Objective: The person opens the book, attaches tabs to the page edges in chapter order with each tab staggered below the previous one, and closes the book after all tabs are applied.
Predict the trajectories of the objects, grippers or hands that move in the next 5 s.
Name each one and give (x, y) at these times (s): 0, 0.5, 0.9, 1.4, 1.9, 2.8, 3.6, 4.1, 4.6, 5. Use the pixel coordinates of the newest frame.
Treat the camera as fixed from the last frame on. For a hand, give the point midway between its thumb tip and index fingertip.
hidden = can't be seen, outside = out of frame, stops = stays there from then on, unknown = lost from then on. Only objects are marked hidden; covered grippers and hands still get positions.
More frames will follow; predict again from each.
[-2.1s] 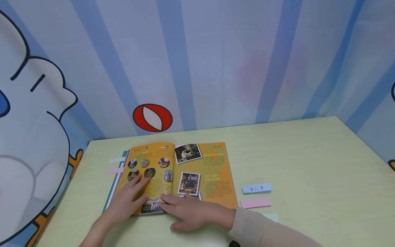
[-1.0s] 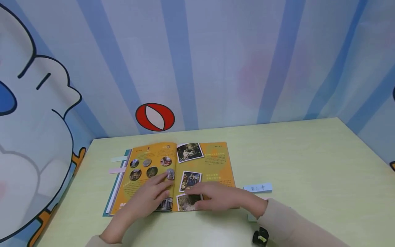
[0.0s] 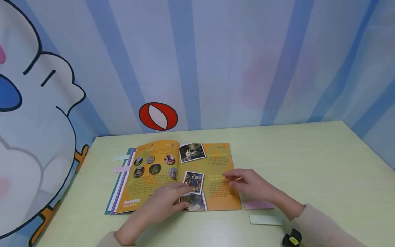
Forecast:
left hand: (193, 191) (196, 188) (201, 189) (214, 196) (218, 197) (217, 198) (217, 195) stops
right hand: (224, 175) (229, 172) (230, 172) (231, 169) (234, 167) (236, 166) (236, 166) (236, 165) (232, 162) (229, 161)

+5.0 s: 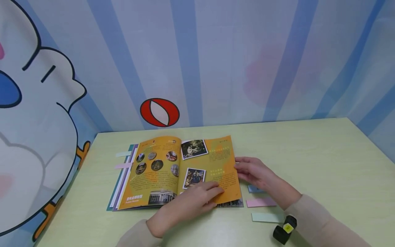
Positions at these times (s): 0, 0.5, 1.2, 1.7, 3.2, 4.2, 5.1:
left hand: (220, 190) (220, 190) (220, 180) (216, 166) (179, 168) (138, 171) (137, 173)
right hand: (231, 158) (230, 158) (225, 153) (214, 154) (191, 169) (176, 187) (172, 201)

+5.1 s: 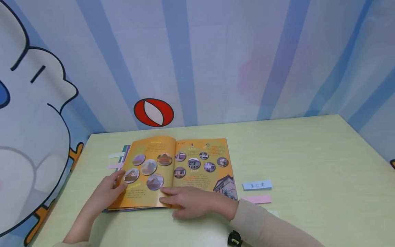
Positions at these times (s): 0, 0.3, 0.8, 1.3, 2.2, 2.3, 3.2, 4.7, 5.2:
left hand: (132, 173) (142, 170) (171, 162) (177, 154) (178, 146) (177, 147) (186, 150) (238, 177) (246, 183)
right hand: (168, 200) (168, 202) (168, 205) (169, 206) (170, 206) (170, 206) (195, 175) (251, 177) (250, 181)

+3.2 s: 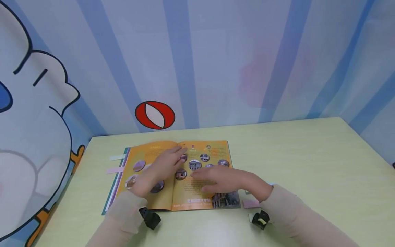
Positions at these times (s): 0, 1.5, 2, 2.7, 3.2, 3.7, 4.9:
blue tab with handwriting: (262, 186) (262, 186) (259, 187) (258, 187) (256, 184) (252, 187) (247, 188)
blue sticky tab pad: (260, 190) (260, 190) (259, 189) (258, 189) (256, 186) (252, 189) (247, 190)
left hand: (187, 152) (240, 179) (249, 186) (247, 186) (245, 182) (241, 185) (236, 185)
right hand: (195, 177) (254, 180) (253, 183) (252, 185) (251, 183) (248, 186) (247, 182)

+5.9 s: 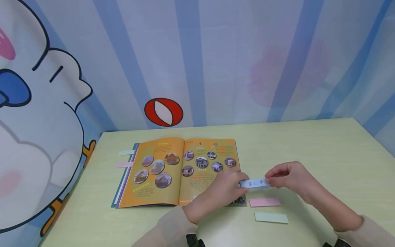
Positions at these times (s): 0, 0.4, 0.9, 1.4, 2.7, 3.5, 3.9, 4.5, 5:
blue tab with handwriting: (255, 183) (256, 183) (255, 184) (256, 184) (257, 170) (251, 168) (248, 173) stops
blue sticky tab pad: (254, 185) (254, 186) (254, 186) (255, 187) (264, 193) stops
left hand: (245, 180) (245, 181) (245, 181) (246, 181) (254, 189) (245, 183) (230, 171) (236, 177) (238, 181)
right hand: (259, 174) (259, 176) (260, 180) (261, 179) (263, 162) (254, 161) (251, 165) stops

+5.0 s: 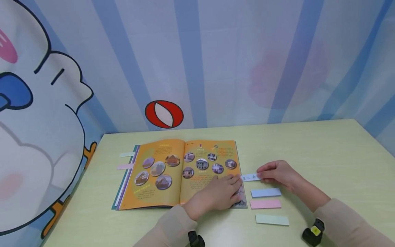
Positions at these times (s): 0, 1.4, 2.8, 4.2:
left hand: (239, 183) (235, 183) (201, 165) (123, 178)
right hand: (250, 169) (251, 170) (253, 165) (214, 163)

